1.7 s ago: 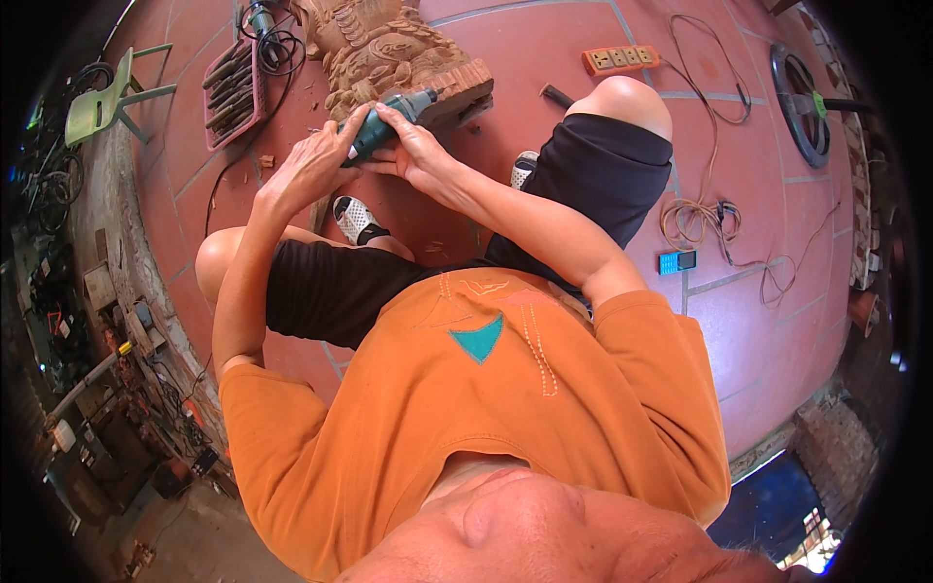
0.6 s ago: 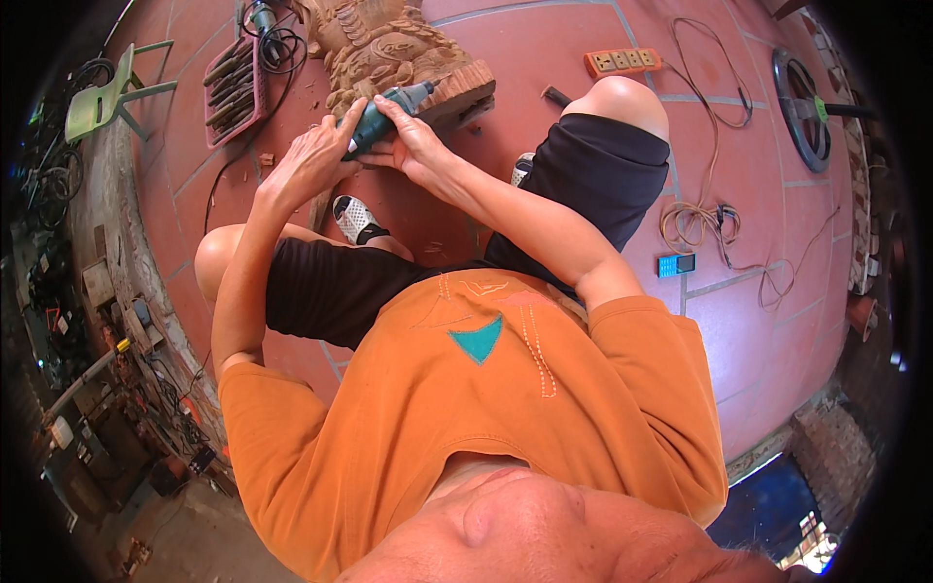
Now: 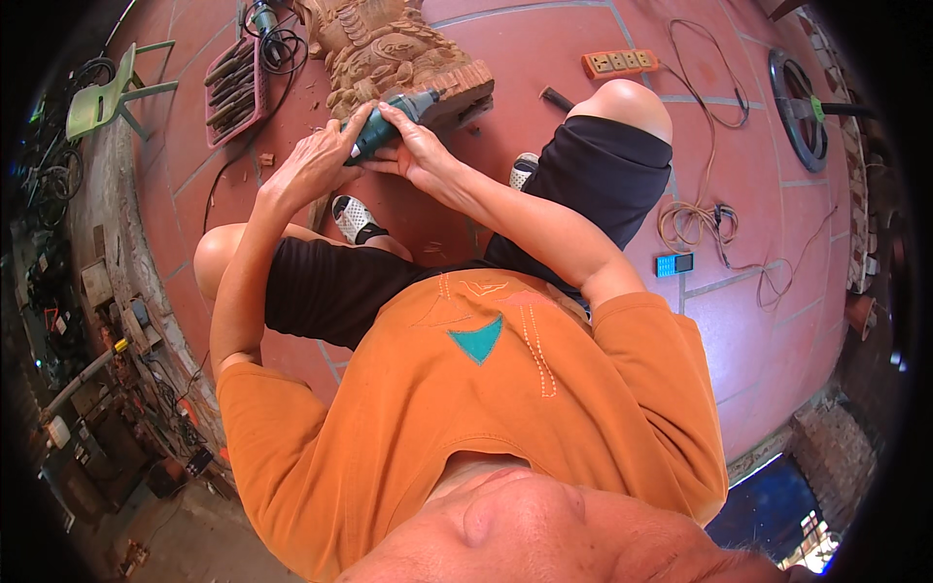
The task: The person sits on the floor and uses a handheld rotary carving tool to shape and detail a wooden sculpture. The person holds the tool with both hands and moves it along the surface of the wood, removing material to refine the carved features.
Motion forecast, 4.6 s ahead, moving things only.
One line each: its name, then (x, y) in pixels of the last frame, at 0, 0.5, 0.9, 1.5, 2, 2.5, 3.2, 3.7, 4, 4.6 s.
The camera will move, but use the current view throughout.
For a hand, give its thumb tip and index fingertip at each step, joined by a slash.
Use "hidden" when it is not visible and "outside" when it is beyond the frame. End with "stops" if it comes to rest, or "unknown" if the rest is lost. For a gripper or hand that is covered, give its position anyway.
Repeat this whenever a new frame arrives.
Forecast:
teal rotary carving tool: (385, 122) (387, 126) (384, 118) (384, 119) (387, 128) (384, 124) (380, 116) (383, 128) (378, 121) (372, 108)
left hand: (352, 172)/(367, 103) (351, 174)/(368, 105) (351, 168)/(364, 99) (350, 169)/(365, 101) (353, 175)/(370, 107) (352, 171)/(367, 105) (349, 165)/(361, 98) (352, 173)/(368, 107) (342, 169)/(357, 98) (338, 158)/(356, 82)

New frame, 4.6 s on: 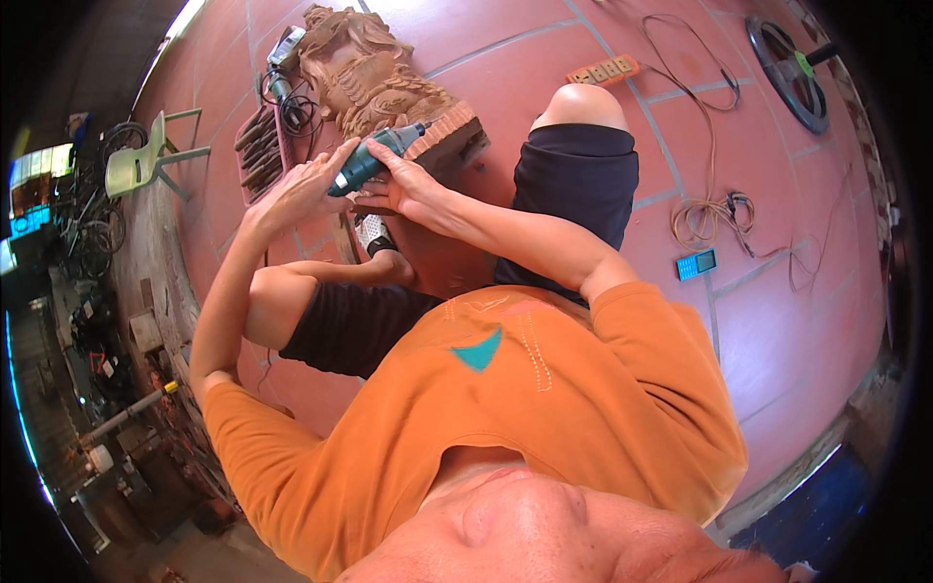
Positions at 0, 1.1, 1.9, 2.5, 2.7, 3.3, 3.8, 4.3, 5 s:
left hand: (348, 204)/(354, 137) (356, 195)/(371, 132) (357, 193)/(372, 130) (359, 189)/(369, 126) (359, 186)/(369, 125) (359, 190)/(369, 128) stops
right hand: (370, 143)/(365, 151) (387, 138)/(378, 150) (387, 138)/(377, 147) (385, 134)/(376, 142) (383, 132)/(374, 141) (385, 134)/(375, 145) stops

